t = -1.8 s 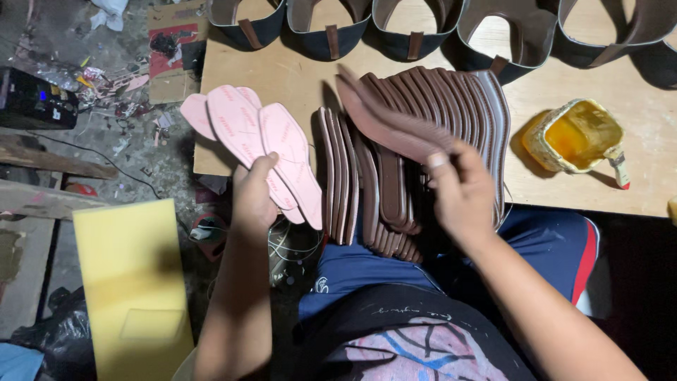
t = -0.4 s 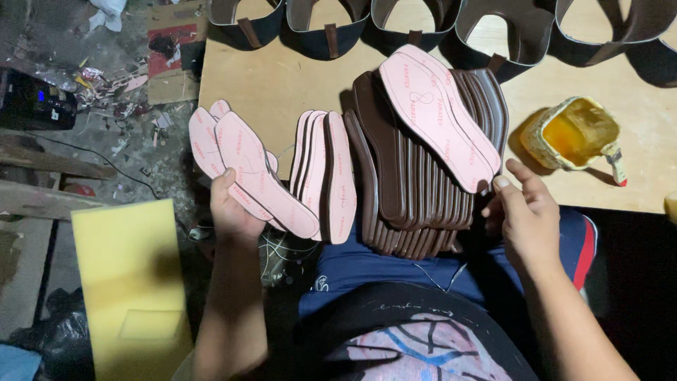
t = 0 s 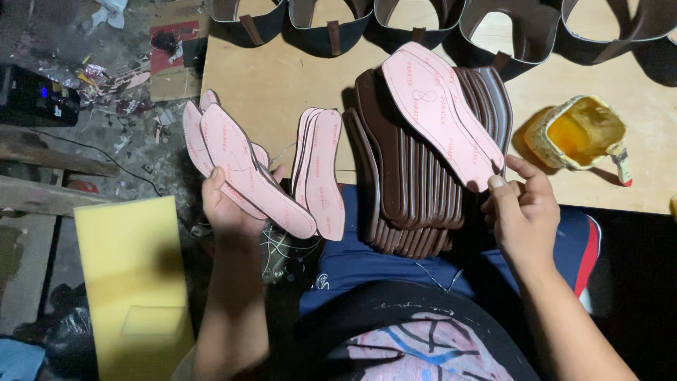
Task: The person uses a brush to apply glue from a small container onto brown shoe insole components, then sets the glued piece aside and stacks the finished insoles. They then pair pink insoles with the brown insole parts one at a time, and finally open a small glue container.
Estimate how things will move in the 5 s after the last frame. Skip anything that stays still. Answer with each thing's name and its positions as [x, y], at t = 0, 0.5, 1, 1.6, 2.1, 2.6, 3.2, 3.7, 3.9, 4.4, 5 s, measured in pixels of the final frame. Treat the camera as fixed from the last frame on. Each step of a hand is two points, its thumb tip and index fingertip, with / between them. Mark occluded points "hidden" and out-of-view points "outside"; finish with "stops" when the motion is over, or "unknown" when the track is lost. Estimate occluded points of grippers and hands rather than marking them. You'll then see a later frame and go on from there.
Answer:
bunch of pink insoles marked 7: [243, 169] [266, 165] [270, 161] [265, 135] [262, 132] [325, 153] [358, 162] [382, 158] [419, 167] [407, 226] [409, 183]
left hand: [210, 153]/[242, 125] [245, 146]/[262, 115] [251, 136]/[273, 108] [246, 94]/[274, 72] [228, 133]/[255, 93] [300, 174]/[338, 153] [338, 197]/[346, 146] [333, 189]/[365, 153] [350, 209]/[386, 176] [365, 237]/[405, 199] [393, 219]/[405, 183]
right hand: [495, 177]/[506, 159] [470, 198]/[472, 174] [309, 161]/[306, 164] [276, 109]/[288, 105] [308, 201]/[313, 126] [375, 226]/[376, 159] [400, 226]/[405, 179] [423, 217]/[444, 174] [445, 237]/[475, 175] [448, 283]/[462, 224] [427, 241]/[442, 193]

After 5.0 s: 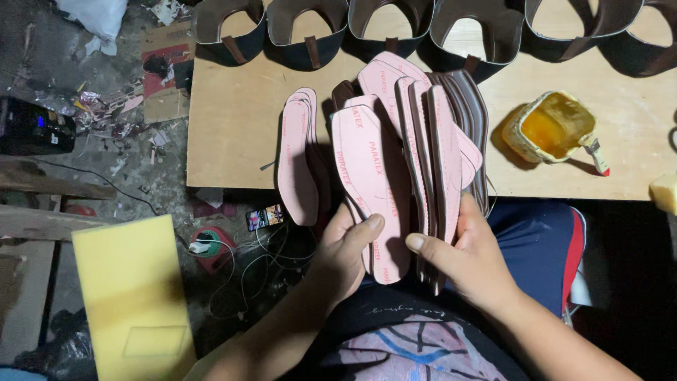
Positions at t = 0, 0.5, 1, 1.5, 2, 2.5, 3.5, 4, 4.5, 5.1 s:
bunch of pink insoles marked 7: [394, 185] [381, 180] [392, 195] [335, 180] [251, 125] [244, 121] stops
pair of pink and brown insoles marked 8: [397, 83] [397, 83] [397, 83] [397, 83] [397, 83] [397, 83] [420, 119] [492, 107] [325, 169] [318, 179]
small stack of pink-backed insoles: [300, 155] [300, 155] [300, 155] [300, 155] [300, 155] [300, 155] [307, 154] [301, 154] [293, 111] [293, 111]
two brown insoles with pink backs: hidden hidden hidden hidden [348, 179] [348, 179] [348, 179] [348, 179] [352, 168] [356, 155]
left hand: [378, 221]/[389, 186] [371, 219]/[376, 188] [342, 208]/[351, 172] [330, 191]/[324, 164] [252, 101]/[244, 88] [245, 135]/[206, 119] [314, 196]/[314, 191] [309, 203]/[281, 198] [365, 199]/[373, 189] [335, 190]/[354, 183]
right hand: [413, 240]/[425, 193] [397, 241]/[411, 198] [423, 222]/[420, 189] [391, 258]/[384, 212] [412, 256]/[403, 230] [452, 191]/[488, 144] [448, 189]/[458, 164] [455, 212]/[463, 183] [395, 261]/[401, 199] [393, 232]/[383, 197]

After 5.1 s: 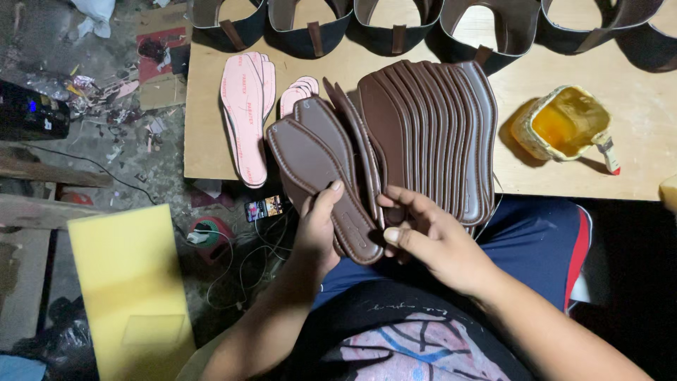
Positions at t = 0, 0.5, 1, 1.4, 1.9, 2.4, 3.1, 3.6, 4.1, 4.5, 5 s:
pair of pink and brown insoles marked 8: [320, 175] [308, 197] [318, 211] [338, 212] [351, 195] [353, 191] [271, 181] [249, 200] [242, 193] [286, 134] [301, 109]
small stack of pink-backed insoles: [296, 95] [296, 95] [296, 95] [296, 95] [296, 95] [296, 95] [296, 95] [290, 146] [291, 135] [455, 108] [431, 138]
two brown insoles with pink backs: [360, 148] [355, 144] [385, 157] [375, 179] [372, 173] [364, 181] [283, 175] [256, 186] [250, 176] [292, 134] [313, 106]
left hand: [337, 185]/[357, 178] [343, 228]/[351, 195] [355, 248]/[359, 208] [346, 228]/[366, 202] [351, 206]/[377, 195] [330, 197]/[369, 174] [323, 226]/[324, 211] [290, 221]/[288, 189] [293, 231]/[296, 205] [308, 175]/[287, 161] [325, 152]/[308, 122]
right hand: [397, 230]/[387, 192] [365, 238]/[377, 214] [415, 217]/[415, 181] [393, 235]/[406, 174] [372, 257]/[409, 177] [374, 269]/[399, 188] [345, 227]/[349, 192] [298, 200]/[317, 174] [324, 185]/[323, 168] [457, 210]/[464, 173] [446, 234]/[449, 204]

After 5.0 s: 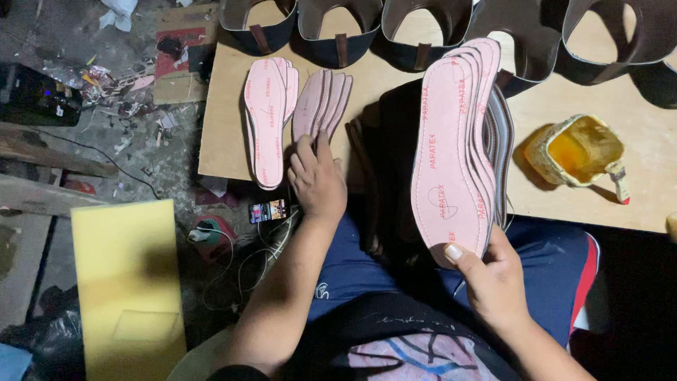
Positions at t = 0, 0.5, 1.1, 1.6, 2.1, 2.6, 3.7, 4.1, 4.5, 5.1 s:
pair of pink and brown insoles marked 8: [320, 116] [329, 131] stops
small stack of pink-backed insoles: [457, 153] [409, 267] [421, 211] [419, 217] [425, 205] [437, 209] [456, 214] [462, 209] [469, 208] [457, 205]
two brown insoles with pink backs: [334, 114] [347, 133] stops
single pink insole marked 7: hidden hidden hidden [363, 201] [368, 214] [358, 214] [266, 105] [260, 107] [258, 112] [258, 112]
few brown insoles with pink backs: [367, 185] [367, 185] [367, 185] [367, 185] [367, 185] [367, 185] [367, 185] [367, 185] [367, 185] [380, 178]
left hand: [338, 160]/[324, 129] [358, 205]/[391, 213] [388, 241]/[404, 209] [386, 234]/[396, 201] [386, 240]/[390, 211] [361, 216]/[377, 200] [273, 91]/[237, 56] [273, 118]/[236, 90] [363, 209]/[356, 197] [392, 262]/[368, 188]
right hand: [454, 250]/[458, 221] [506, 257]/[480, 213] [468, 211]/[464, 201] [447, 225]/[437, 202] [458, 218]/[457, 194] [448, 222]/[449, 193] [465, 225]/[452, 210] [471, 224]/[462, 204] [477, 222]/[476, 202] [457, 238]/[462, 212]

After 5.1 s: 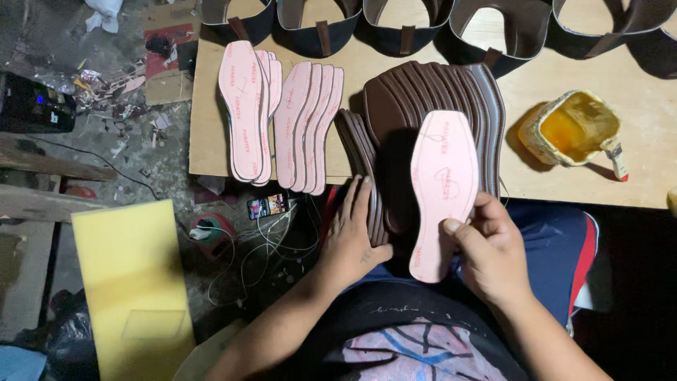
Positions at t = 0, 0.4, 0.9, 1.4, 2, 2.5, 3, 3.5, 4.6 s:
small stack of pink-backed insoles: [444, 193] [425, 195] [420, 191] [429, 195] [424, 195] [423, 196] [410, 215] [411, 208] [397, 204]
few brown insoles with pink backs: [361, 169] [357, 187] [356, 187] [360, 179] [350, 174] [276, 218] [333, 226] [353, 202] [389, 193]
left hand: [388, 251]/[360, 179] [369, 244]/[341, 184] [363, 230]/[341, 192] [372, 230]/[359, 194] [346, 237]/[332, 196] [238, 218]/[189, 191] [307, 220]/[344, 197] [371, 212]/[383, 189] [407, 213]/[398, 177]
right hand: [452, 224]/[456, 198] [433, 222]/[435, 203] [432, 220]/[434, 201] [438, 218]/[441, 200] [434, 222]/[437, 203] [433, 218]/[435, 197] [428, 241]/[427, 219] [419, 222]/[411, 195] [431, 229]/[431, 176]

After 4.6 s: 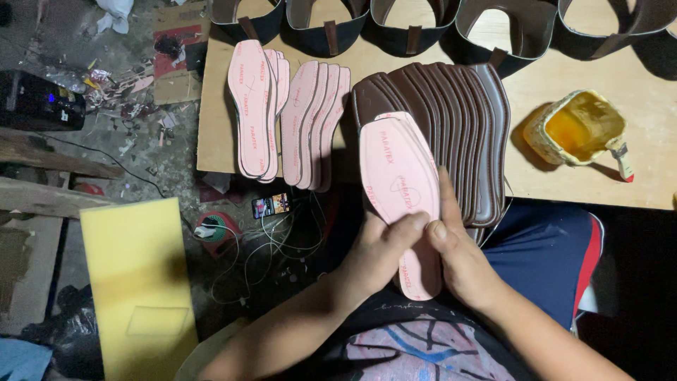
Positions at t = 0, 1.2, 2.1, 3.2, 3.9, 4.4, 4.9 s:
small stack of pink-backed insoles: [402, 201] [306, 117] stops
few brown insoles with pink backs: [394, 190] [313, 122] stops
batch of brown insoles with pink backs: [386, 97] [396, 143] [390, 143] [397, 169] [421, 160] [404, 174] outside
left hand: [411, 210]/[403, 175] [415, 200]/[378, 153] [412, 199]/[378, 158] [377, 211]/[383, 171] [367, 195]/[377, 174] [363, 200]/[394, 179] [342, 204]/[350, 193]
right hand: [436, 225]/[436, 174] [430, 225]/[445, 188] [439, 199]/[436, 171] [425, 211]/[425, 187] [429, 211]/[438, 178] [411, 250]/[416, 188] [668, 192]/outside

